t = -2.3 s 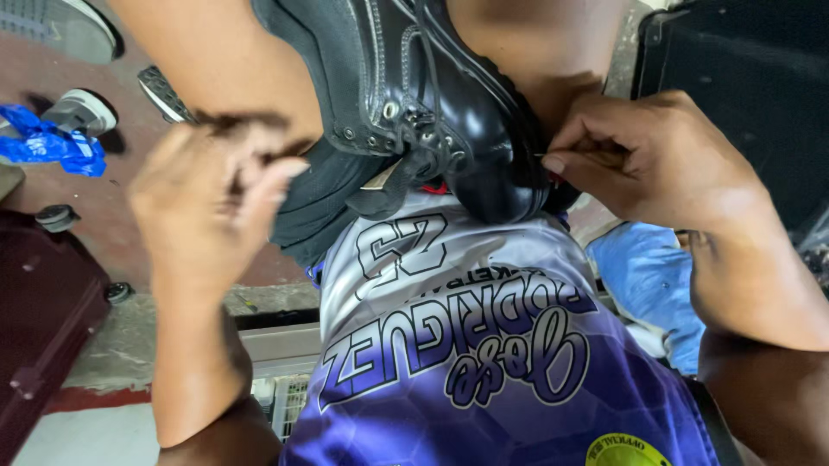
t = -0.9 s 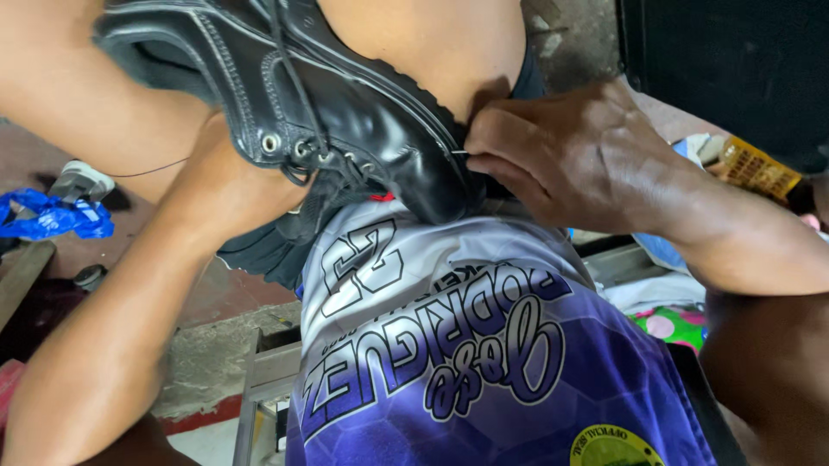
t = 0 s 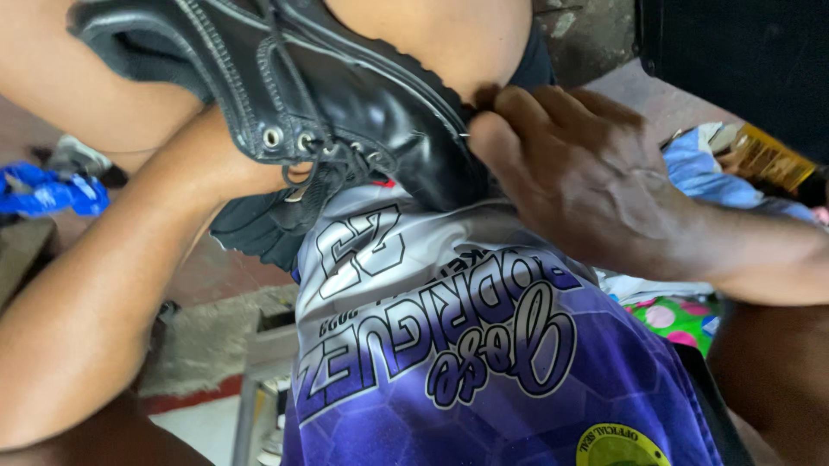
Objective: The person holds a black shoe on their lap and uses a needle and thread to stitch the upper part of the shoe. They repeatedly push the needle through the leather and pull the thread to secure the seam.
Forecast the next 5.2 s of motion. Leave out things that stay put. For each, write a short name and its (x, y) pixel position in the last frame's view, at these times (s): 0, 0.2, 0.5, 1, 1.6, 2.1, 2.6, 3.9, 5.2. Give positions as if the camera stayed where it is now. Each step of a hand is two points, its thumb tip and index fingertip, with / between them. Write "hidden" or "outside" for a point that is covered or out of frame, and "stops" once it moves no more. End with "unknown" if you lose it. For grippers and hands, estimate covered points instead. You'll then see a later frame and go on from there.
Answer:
black leather shoe: (311, 93) (306, 85) (286, 84) (303, 65) (286, 70) (283, 73) (284, 73) (305, 79) (310, 87)
stitching awl needle: (468, 135) (471, 132) (520, 111) (579, 109) (503, 140) (462, 134) hidden (485, 140) hidden
black thread: (144, 151) (140, 149) (494, 117) (153, 145) (158, 147) (160, 148) (166, 148) (159, 127) (518, 62)
left hand: (308, 156)/(320, 146) (307, 151)/(315, 143) (293, 153)/(295, 143) (458, 208)/(438, 159) (448, 109)/(439, 68) (487, 194)/(463, 32) (497, 190)/(453, 17) (92, 133)/(77, 127) (294, 179)/(289, 164)
right hand: (498, 150)/(494, 140) (475, 144)/(496, 123) (505, 134)/(611, 106) (535, 152)/(626, 113) (485, 177)/(492, 136) (478, 116)/(488, 107) (619, 72)/(608, 34) (446, 190)/(464, 102) (465, 168)/(484, 178)

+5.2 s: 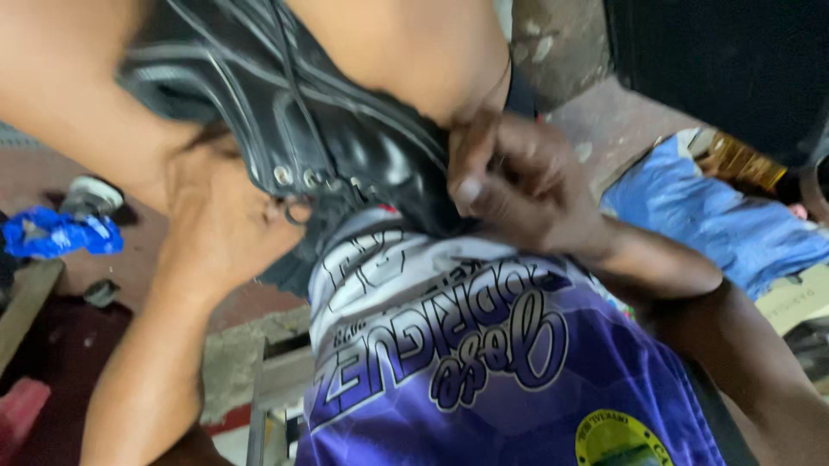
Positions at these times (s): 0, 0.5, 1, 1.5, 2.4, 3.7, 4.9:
black leather shoe: (311, 116) (274, 81) (346, 112) (306, 126) (308, 144) (352, 130) (308, 129)
stitching awl needle: hidden (409, 141) (508, 125) (621, 108) (457, 180) (508, 151) (459, 171)
black thread: (499, 84) (373, 121) (172, 180) (197, 189) (187, 182) hidden (179, 196)
left hand: (297, 201)/(292, 187) (310, 207)/(268, 217) (407, 229)/(386, 176) (394, 201)/(369, 176) (407, 218)/(385, 173) (258, 234)/(202, 192) (323, 197)/(334, 176)
right hand: (456, 182)/(474, 190) (386, 138)/(427, 145) (497, 102)/(477, 138) (577, 120)/(544, 98) (520, 209)/(479, 172) (496, 167)/(495, 148) (475, 183)/(486, 169)

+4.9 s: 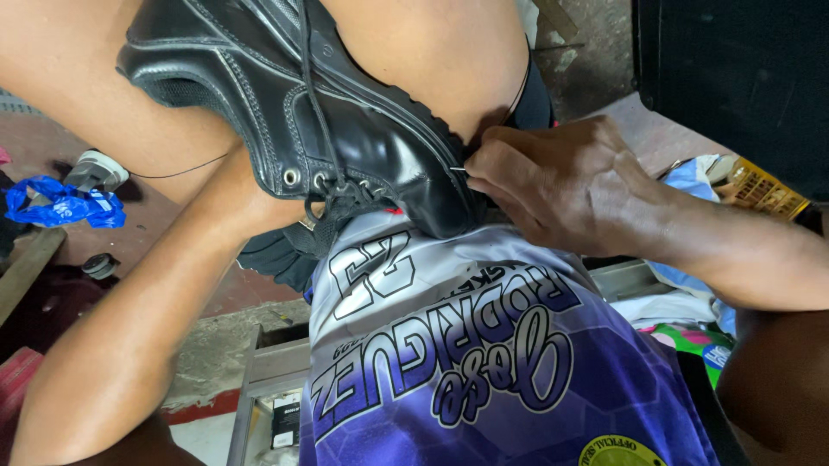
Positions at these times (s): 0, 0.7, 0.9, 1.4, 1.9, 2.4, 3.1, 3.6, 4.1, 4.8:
stitching awl needle: (461, 170) (462, 165) (492, 154) (559, 140) (535, 150) (483, 171) (477, 193) (482, 173) (477, 164) (461, 166)
black thread: (181, 170) (176, 171) (174, 172) (486, 134) (225, 177) (211, 176) (214, 175) (152, 170) (176, 156) (125, 120)
left hand: (326, 186)/(339, 166) (311, 182)/(324, 162) (316, 178)/(325, 161) (278, 194)/(278, 184) (460, 159)/(455, 145) (488, 226)/(480, 82) (485, 217)/(477, 97) (284, 208)/(232, 221) (146, 164)/(128, 160) (295, 187)/(280, 169)
right hand: (478, 184)/(488, 169) (470, 166)/(489, 152) (497, 178)/(559, 154) (534, 162)/(608, 141) (513, 214)/(515, 151) (452, 195)/(466, 168) (518, 176)/(505, 140) (443, 225)/(457, 143) (438, 213)/(448, 137) (448, 235)/(465, 131)

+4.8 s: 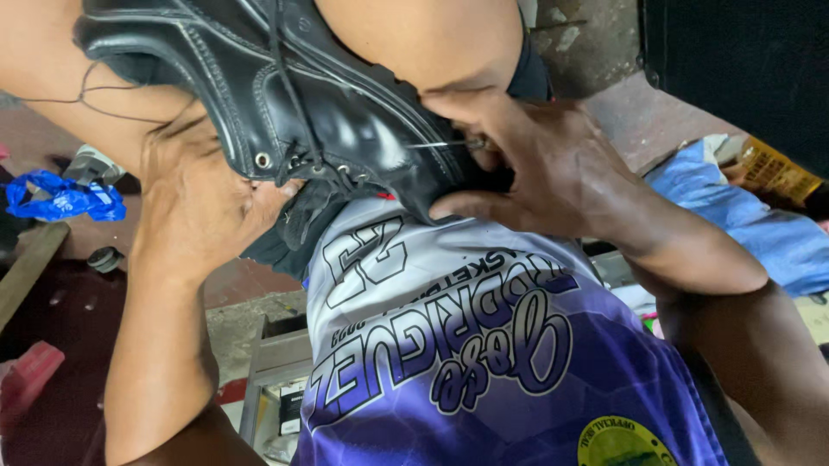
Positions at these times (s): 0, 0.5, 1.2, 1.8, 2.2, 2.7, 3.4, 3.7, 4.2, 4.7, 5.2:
black leather shoe: (295, 104) (298, 103) (273, 66) (276, 101) (350, 118) (311, 131) (307, 131) (300, 127) (365, 111) (356, 105) (322, 117)
stitching awl needle: (456, 144) (522, 122) (429, 147) (440, 159) (447, 166) (454, 173) (443, 168) (471, 153) (521, 125) (535, 121) (472, 141)
black thread: (110, 110) (91, 119) (54, 101) (68, 124) (146, 140) (137, 129) (137, 129) (137, 129) (184, 210) (166, 199) (135, 181)
left hand: (288, 173)/(271, 155) (134, 134)/(190, 185) (286, 162)/(275, 145) (300, 227)/(271, 157) (404, 201)/(388, 161) (363, 199)/(350, 173) (395, 213)/(369, 163) (397, 205)/(373, 150) (35, 213)/(54, 225) (265, 226)/(239, 226) (314, 164)/(314, 146)
right hand: (446, 217)/(459, 106) (488, 138)/(513, 131) (390, 151)/(432, 160) (423, 106)/(446, 124) (611, 63)/(588, 37) (502, 183)/(468, 163) (497, 181)/(475, 163) (443, 180)/(433, 157) (497, 142)/(503, 122) (503, 133)/(510, 118) (480, 149)/(496, 136)

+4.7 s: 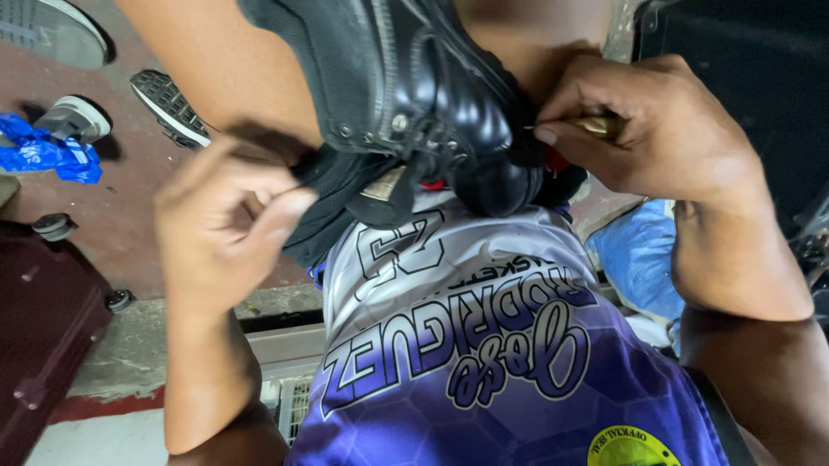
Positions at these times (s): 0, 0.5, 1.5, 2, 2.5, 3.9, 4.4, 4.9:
black leather shoe: (414, 88) (398, 85) (364, 86) (393, 71) (428, 33) (397, 49) (390, 55) (402, 59)
stitching awl needle: (576, 127) (522, 133) (528, 129) (583, 127) (633, 126) (553, 136) hidden hidden
black thread: (225, 139) (230, 104) (222, 105) (573, 80) (326, 74) (306, 76) (279, 84) (566, 98)
left hand: (313, 184)/(288, 179) (380, 129)/(388, 110) (372, 155)/(385, 123) (379, 117)/(378, 97) (608, 140)/(611, 96) (535, 203)/(574, 32) (546, 202)/(569, 14) (348, 137)/(341, 106)
right hand: (544, 134)/(555, 121) (528, 143)/(546, 132) (533, 134)/(554, 114) (618, 100)/(689, 91) (593, 146)/(681, 136) (541, 133)/(553, 123) (654, 107)/(647, 59) (604, 159)/(614, 93)

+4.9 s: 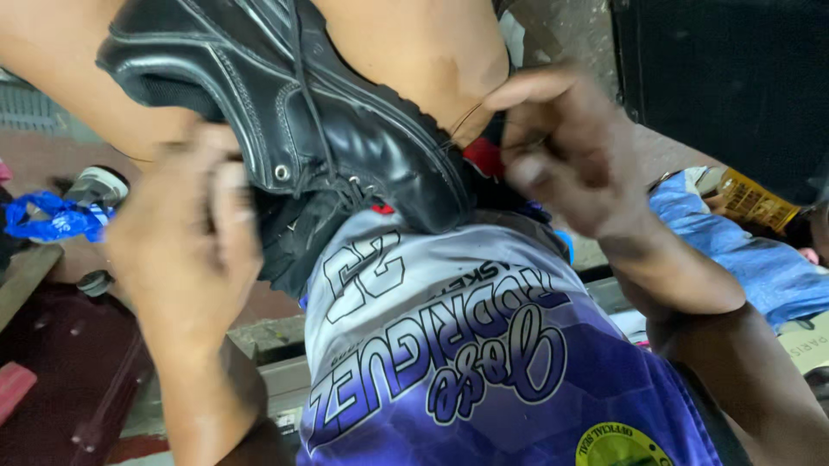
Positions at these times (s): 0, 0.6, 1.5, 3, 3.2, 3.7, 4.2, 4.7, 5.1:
black leather shoe: (311, 114) (312, 122) (311, 124) (312, 122) (345, 132) (322, 145) (314, 143) (314, 142) (329, 137)
stitching awl needle: hidden (480, 160) (458, 164) hidden hidden (438, 179) (430, 175) (448, 165) (461, 157)
black thread: (464, 119) (189, 172) (155, 168) (164, 171) (501, 104) (193, 168) (193, 168) (193, 168) (210, 200)
left hand: (277, 189)/(264, 164) (129, 182)/(114, 207) (304, 183)/(292, 178) (382, 233)/(347, 174) (406, 221)/(396, 189) (370, 223)/(367, 187) (371, 234)/(363, 192) (349, 227)/(326, 190) (157, 228)/(117, 211)
right hand: (514, 167)/(509, 106) (425, 208)/(437, 130) (456, 229)/(460, 105) (544, 63)/(530, 38) (572, 65)/(559, 56) (489, 192)/(454, 170) (472, 190)/(460, 174) (449, 170)/(454, 154) (446, 163)/(450, 152)

